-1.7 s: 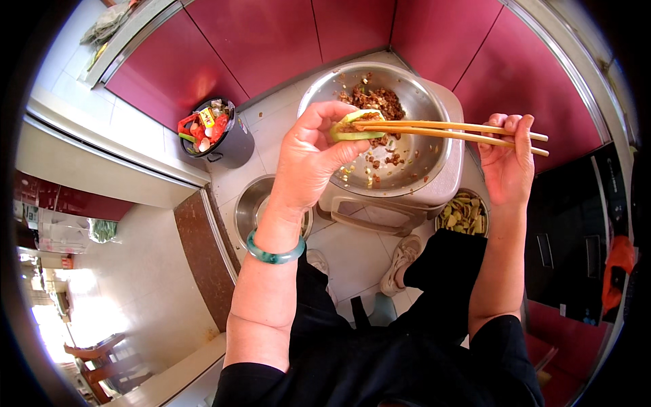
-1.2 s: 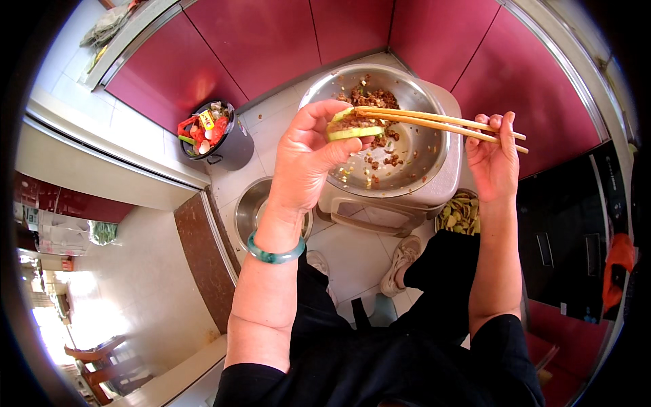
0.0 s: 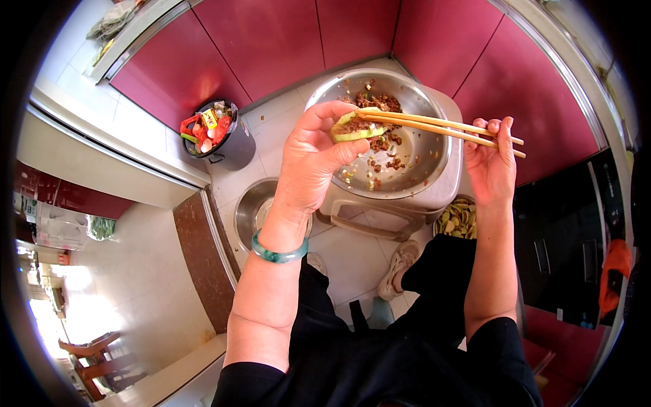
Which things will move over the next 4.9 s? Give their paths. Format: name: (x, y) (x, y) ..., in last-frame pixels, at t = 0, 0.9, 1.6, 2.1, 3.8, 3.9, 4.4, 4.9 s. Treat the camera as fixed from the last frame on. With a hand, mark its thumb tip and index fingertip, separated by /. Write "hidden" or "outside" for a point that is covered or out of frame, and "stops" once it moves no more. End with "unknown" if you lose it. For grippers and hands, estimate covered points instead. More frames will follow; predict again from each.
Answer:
pair of wooden chopsticks: (442, 126) (547, 217) (554, 251) (499, 229) hidden hidden (445, 122) (425, 152)
stuffed green eggplant slice: (358, 125) (445, 174) (515, 215) (474, 209) hidden hidden hidden hidden
slit green eggplant wedge: hidden hidden hidden hidden (297, 218) (296, 220) (233, 157) (363, 163)
left hand: (362, 145)/(350, 106) (439, 190)/(445, 156) (498, 221)/(501, 176) (485, 222)/(486, 173) (299, 221)/(294, 215) (294, 221)/(289, 215) (238, 175)/(230, 139) (369, 202)/(377, 119)
right hand: (514, 123)/(499, 133) (605, 232)/(581, 226) (578, 260)/(565, 255) (514, 228)/(506, 229) unknown

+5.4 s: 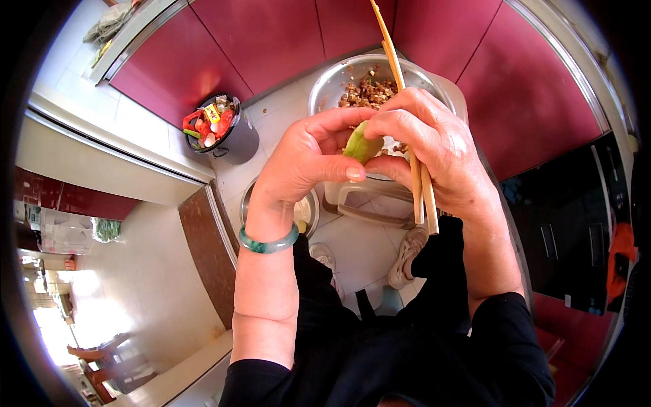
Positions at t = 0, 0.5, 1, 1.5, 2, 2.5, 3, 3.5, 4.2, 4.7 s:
pair of wooden chopsticks: (409, 120) (407, 110) (404, 111) (459, 84) (453, 110) (457, 96) (434, 94) (415, 100) (428, 98) (414, 103)
slit green eggplant wedge: (362, 142) (366, 132) (355, 121) (333, 115) (303, 95) (309, 95) (311, 102) (310, 102) (279, 95) (292, 98)
left hand: (368, 171)/(375, 111) (357, 109)/(370, 95) (344, 118)/(363, 92) (322, 111)/(331, 89) (291, 94)/(299, 82) (296, 95)/(294, 88) (296, 103)/(294, 95) (293, 105)/(292, 98) (265, 98)/(265, 94) (277, 100)/(276, 95)
right hand: (379, 165)/(386, 134) (376, 144)/(385, 129) (375, 136)/(374, 124) (476, 102)/(445, 84) (486, 91)/(477, 102) (482, 82)/(471, 87) (450, 76)/(441, 84) (435, 78)/(427, 86) (464, 79)/(453, 88) (436, 84)/(427, 93)

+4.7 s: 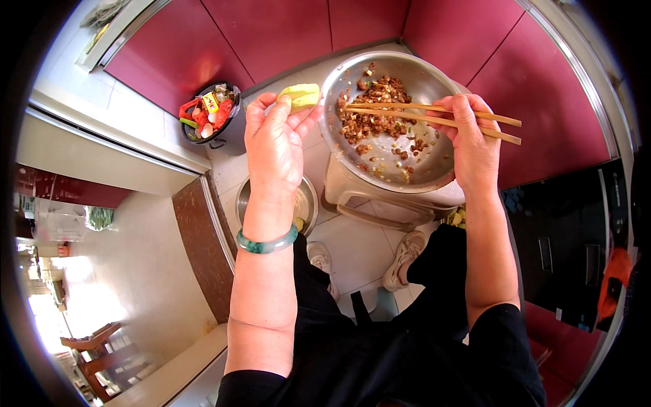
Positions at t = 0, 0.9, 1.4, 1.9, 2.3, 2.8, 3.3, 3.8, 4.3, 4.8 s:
pair of wooden chopsticks: (434, 114) (477, 115) (490, 119) (492, 121) (488, 120) (485, 112) (487, 118) (489, 117) (484, 118) (483, 122)
slit green eggplant wedge: (300, 97) (375, 106) (397, 109) (394, 107) (395, 109) (388, 103) (387, 110) (383, 108) (390, 118) (413, 90)
left hand: (282, 98)/(281, 92) (361, 99)/(359, 90) (382, 104)/(379, 92) (376, 105)/(377, 96) (378, 105)/(382, 99) (364, 103)/(370, 93) (368, 107)/(367, 95) (366, 106)/(365, 96) (372, 111)/(371, 100) (367, 99)/(358, 83)
right hand: (460, 96)/(448, 104) (553, 116)/(535, 121) (548, 108)/(535, 117) (560, 115)/(546, 123) (557, 113)/(543, 120) (566, 117)/(549, 121) (563, 116)/(544, 124) (559, 113)/(543, 122) (555, 112)/(539, 120) (534, 110)/(522, 120)

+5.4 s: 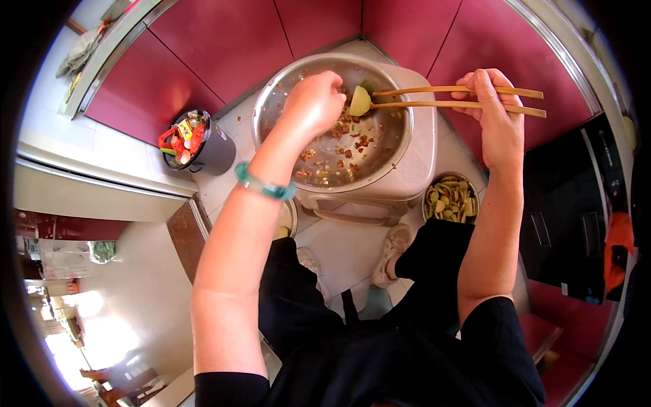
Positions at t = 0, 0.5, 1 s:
pair of wooden chopsticks: (458, 97) (480, 104) (439, 91)
slit green eggplant wedge: (359, 101) (356, 110) (315, 97)
left hand: (339, 94)/(334, 83) (365, 101)/(359, 90) (285, 100)/(294, 87)
right hand: (481, 71)/(468, 81) (494, 78)/(479, 86) (528, 84)/(510, 94)

